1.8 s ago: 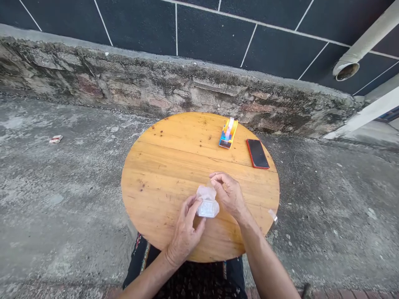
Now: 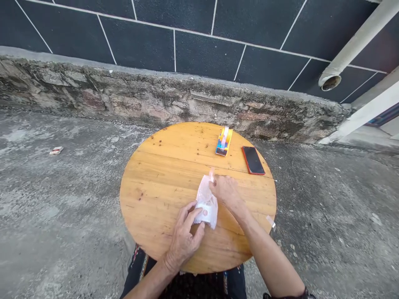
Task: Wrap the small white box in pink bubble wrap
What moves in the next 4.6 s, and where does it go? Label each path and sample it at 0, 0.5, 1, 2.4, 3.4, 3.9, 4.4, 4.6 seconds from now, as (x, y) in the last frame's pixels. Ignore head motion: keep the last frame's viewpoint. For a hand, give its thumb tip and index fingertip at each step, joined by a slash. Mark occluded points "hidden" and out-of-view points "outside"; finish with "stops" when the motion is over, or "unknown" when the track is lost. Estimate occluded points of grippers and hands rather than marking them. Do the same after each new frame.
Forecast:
small white box: (203, 213) (206, 215) (208, 207) (208, 207) (208, 207) (206, 202) (252, 200) (252, 200)
pink bubble wrap sheet: (206, 202) (213, 203) (212, 203) (209, 192) (202, 210) (201, 208) (204, 207) (204, 207)
left hand: (199, 223)/(202, 210) (199, 223)/(200, 209) (190, 206)/(188, 197) (188, 180)/(184, 172) (180, 199)/(179, 192) (181, 199)/(181, 189) stops
right hand: (212, 183)/(214, 188) (233, 191)/(232, 195) (231, 207)/(228, 203) (234, 215)/(228, 214) (223, 219)/(219, 207) (210, 208)/(207, 191) (251, 204)/(256, 191) (252, 206)/(257, 191)

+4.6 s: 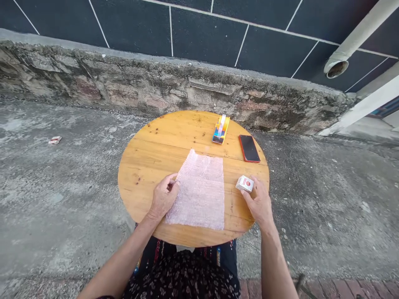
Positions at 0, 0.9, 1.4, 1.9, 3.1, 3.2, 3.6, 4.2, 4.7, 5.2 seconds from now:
small white box: (245, 184) (246, 185) (246, 185) (246, 185) (234, 184) (221, 185) (202, 184) stops
left hand: (178, 183)/(179, 176) (188, 181)/(192, 177) (181, 191)/(184, 182) (182, 191)/(183, 180) (182, 191)/(186, 187) stops
right hand: (246, 190)/(251, 177) (207, 189)/(205, 175) (214, 194)/(212, 182) (215, 193)/(215, 182) (234, 191)/(238, 178) (224, 192)/(225, 178) (205, 191)/(202, 176) stops

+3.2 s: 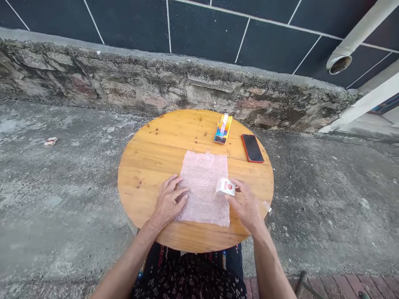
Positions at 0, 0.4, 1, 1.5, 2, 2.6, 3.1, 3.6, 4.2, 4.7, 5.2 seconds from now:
small white box: (226, 188) (205, 187) stops
pink bubble wrap sheet: (204, 188) (204, 188) (204, 188) (204, 188) (204, 188) (204, 188) (204, 188) (204, 181) (205, 179) (205, 186) (205, 186)
left hand: (184, 194)/(189, 190) (184, 194)/(189, 189) (184, 194)/(189, 190) (184, 194)/(189, 190) (184, 193)/(189, 189) (185, 193)/(189, 189) (183, 192)/(186, 187) (190, 211)/(192, 196) (196, 197)/(199, 199) (194, 207)/(198, 211) (194, 208)/(198, 212)
right hand: (229, 195)/(230, 180) (209, 193)/(205, 179) (209, 195)/(206, 178) (207, 192)/(204, 177) (206, 193)/(204, 179) (206, 195)/(205, 178) (212, 226)/(208, 212) (217, 205)/(212, 204) (224, 185)/(221, 180) (212, 189)/(204, 175) (212, 191)/(204, 177)

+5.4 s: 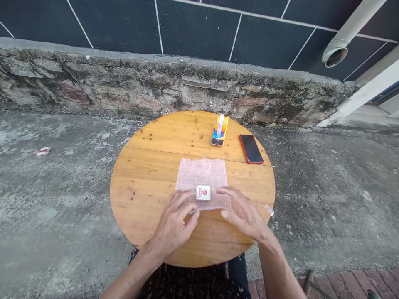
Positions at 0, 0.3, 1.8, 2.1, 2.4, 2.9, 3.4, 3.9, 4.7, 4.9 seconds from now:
left hand: (195, 210)/(198, 215) (197, 194)/(198, 196) (177, 188)/(178, 180) (198, 201)/(208, 189) (200, 200)/(208, 190) (202, 202)/(209, 193) (203, 202)/(207, 195) (203, 202)/(208, 196) (178, 205)/(174, 201) (183, 199)/(180, 202)
right hand: (220, 211)/(217, 190) (224, 197)/(222, 185) (205, 203)/(201, 190) (207, 203)/(200, 191) (212, 204)/(201, 194) (212, 183)/(205, 179) (212, 186)/(204, 179) (218, 188)/(211, 183) (206, 199)/(199, 197) (205, 198)/(200, 197)

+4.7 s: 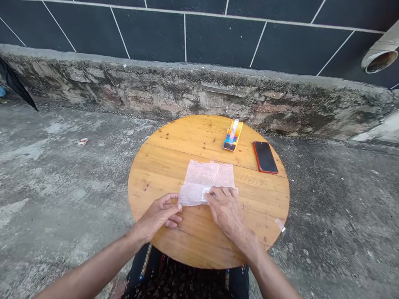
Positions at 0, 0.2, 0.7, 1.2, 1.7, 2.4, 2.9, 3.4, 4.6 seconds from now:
pink bubble wrap sheet: (208, 183) (209, 183) (210, 183) (212, 182) (213, 182) (209, 181) (210, 179) (220, 180) (218, 183)
left hand: (184, 202)/(181, 198) (189, 197)/(186, 200) (195, 193)/(190, 191) (200, 194)/(200, 193) (204, 190)/(204, 190) (196, 190)/(196, 190) (204, 186)/(201, 191) (211, 192)/(207, 198) (198, 198)/(205, 193)
right hand: (212, 201)/(205, 198) (211, 200)/(205, 198) (211, 201)/(206, 199) (211, 201)/(206, 200) (212, 199)/(207, 200) (208, 200)/(203, 196) (210, 199)/(204, 186) (215, 201)/(210, 182) (219, 201)/(210, 200)

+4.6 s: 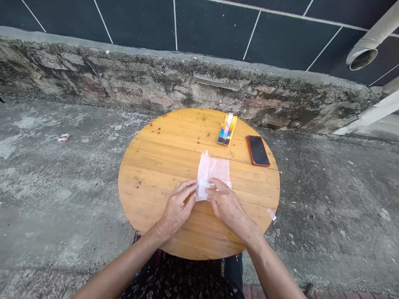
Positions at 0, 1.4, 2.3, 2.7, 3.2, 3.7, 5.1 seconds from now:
left hand: (193, 193)/(200, 188) (195, 187)/(193, 188) (202, 184)/(198, 184) (202, 182)/(197, 185) (202, 185)/(201, 188) (201, 191)/(209, 193) (201, 197)/(211, 193)
right hand: (214, 195)/(205, 194) (212, 196)/(203, 191) (212, 197)/(202, 193) (212, 197)/(200, 187) (212, 197)/(200, 193) (217, 196)/(205, 187) (223, 190)/(224, 180)

